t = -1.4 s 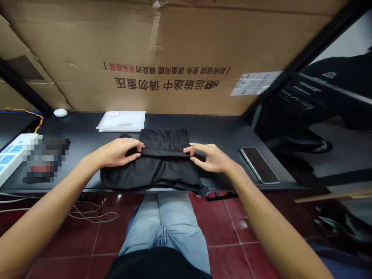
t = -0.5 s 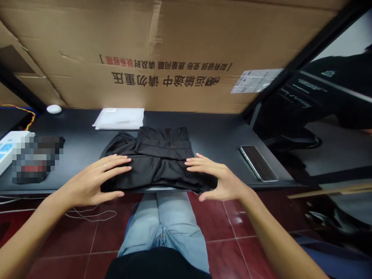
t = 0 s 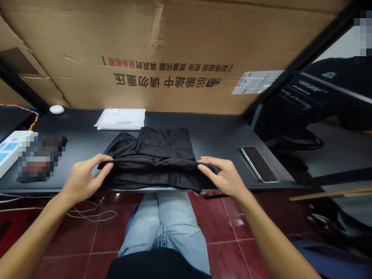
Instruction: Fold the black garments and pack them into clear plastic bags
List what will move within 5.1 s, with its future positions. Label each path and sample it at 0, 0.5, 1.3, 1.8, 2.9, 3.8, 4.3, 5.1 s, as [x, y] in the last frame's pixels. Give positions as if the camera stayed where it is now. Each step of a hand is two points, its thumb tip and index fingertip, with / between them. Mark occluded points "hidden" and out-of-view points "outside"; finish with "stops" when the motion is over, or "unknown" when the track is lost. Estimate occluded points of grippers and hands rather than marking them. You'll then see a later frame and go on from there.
black garment: [157, 165] [154, 152] [150, 153] [151, 153] [157, 150] [165, 148] [171, 157] [171, 148]
left hand: [111, 165]/[112, 161] [123, 139]/[116, 127] [110, 152]/[106, 152] [110, 135]/[110, 135] [145, 145]/[136, 152] [154, 145]/[151, 136] [172, 165]/[165, 159] [174, 138]/[170, 140]
right hand: [198, 166]/[196, 165] [184, 141]/[188, 141] [153, 171]/[151, 147] [138, 177]/[139, 152] [166, 154]/[160, 151] [149, 177]/[147, 158] [183, 155]/[172, 153] [174, 160]/[170, 137]

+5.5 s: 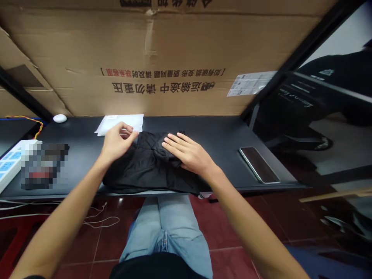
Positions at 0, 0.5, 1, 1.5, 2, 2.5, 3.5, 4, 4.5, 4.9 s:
black garment: [169, 152] [166, 156] [160, 164] [162, 177] [159, 164] [158, 160] hidden hidden hidden hidden
frosted plastic bag: [121, 122] [123, 125] [151, 138] [160, 149] [156, 147] [159, 147] [157, 152] [161, 153] [158, 152] [151, 153]
left hand: [137, 132]/[132, 132] [117, 130]/[119, 129] [136, 140]/[141, 140] [140, 157]/[151, 154] [145, 158]/[151, 157] [147, 156]/[149, 158] [143, 162]/[136, 168] [150, 167]/[139, 170] [144, 166]/[134, 168] [139, 164]/[129, 167]
right hand: [179, 155]/[161, 144] [184, 158]/[162, 150] [170, 166]/[154, 156] [167, 174]/[151, 171] [168, 158]/[157, 147] [167, 163]/[156, 149] [153, 166]/[151, 150] [148, 168]/[148, 169] [153, 166]/[152, 167] [162, 163]/[157, 164]

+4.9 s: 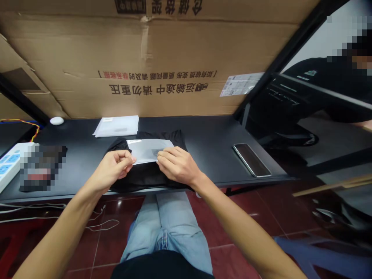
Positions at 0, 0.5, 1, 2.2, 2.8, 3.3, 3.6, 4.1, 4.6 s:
frosted plastic bag: [150, 150] [148, 152] [154, 152] [204, 120] stops
left hand: [138, 162]/[128, 166] [127, 154]/[120, 164] [157, 157]/[149, 169] [156, 172]/[159, 161] [152, 147]/[151, 140] [140, 134]/[140, 133] [136, 134]/[136, 133] [134, 161]/[140, 159] [144, 161]/[149, 146]
right hand: [160, 161]/[156, 162] [178, 159]/[173, 157] [166, 165]/[153, 142] [199, 130]/[198, 120] [173, 131]/[175, 126] [176, 131]/[175, 130] [182, 132]/[180, 130] [189, 160]/[181, 156] [168, 166]/[162, 147]

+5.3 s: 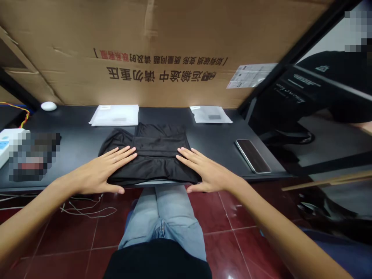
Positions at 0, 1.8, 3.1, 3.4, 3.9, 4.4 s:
black garment: [156, 159] [146, 151] [157, 147] [156, 147] [159, 148] [164, 155]
left hand: [125, 187]/[137, 154] [107, 149]/[100, 152] [145, 146]/[136, 141] [146, 148]/[134, 153] [147, 144]/[141, 140] [165, 160]/[160, 154]
right hand: [187, 191]/[177, 155] [146, 173]/[139, 151] [162, 166]/[155, 152] [162, 166]/[155, 151] [140, 179]/[139, 160] [173, 154]/[163, 149]

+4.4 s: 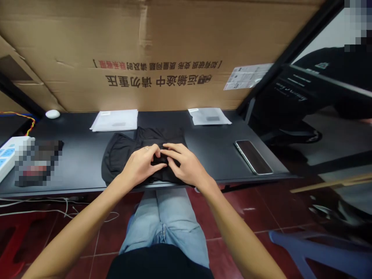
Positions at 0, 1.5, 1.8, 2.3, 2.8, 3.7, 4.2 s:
black garment: [162, 158] [158, 156] [162, 162] [164, 162] [161, 163] [159, 158] [155, 154]
frosted plastic bag: [115, 120] [115, 120] [115, 120] [118, 120] [152, 138] [163, 143] [160, 142]
left hand: [163, 163]/[158, 158] [153, 145]/[145, 147] [113, 128]/[111, 125] [110, 125]/[109, 123] [143, 144]/[145, 148] [145, 153]/[154, 148] [145, 149]/[150, 148]
right hand: [171, 157]/[160, 152] [170, 162]/[152, 152] [176, 170]/[157, 157] [174, 165]/[156, 155] [170, 166]/[158, 152] [171, 156]/[161, 147] [167, 157]/[152, 142]

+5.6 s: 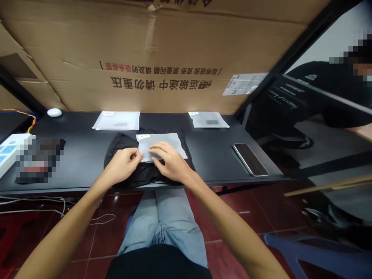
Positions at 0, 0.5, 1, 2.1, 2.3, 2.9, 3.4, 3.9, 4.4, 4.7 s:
frosted plastic bag: [161, 145] [161, 147] [155, 146] [149, 147] [157, 146] [207, 117] stops
left hand: [143, 153]/[134, 163] [145, 154]/[137, 165] [141, 150]/[130, 161] [136, 142]/[134, 156] [154, 147]/[148, 161] [156, 165]/[159, 151] [156, 165]/[158, 151] [144, 130]/[140, 124] [140, 128]/[143, 126] [137, 136]/[143, 132]
right hand: [152, 157]/[147, 152] [146, 164]/[145, 165] [156, 161]/[153, 162] [170, 158]/[165, 147] [172, 153]/[159, 132] [213, 120]/[202, 111] [201, 124]/[202, 114] [174, 128]/[175, 125] [182, 132]/[182, 132] [189, 139]/[187, 136]

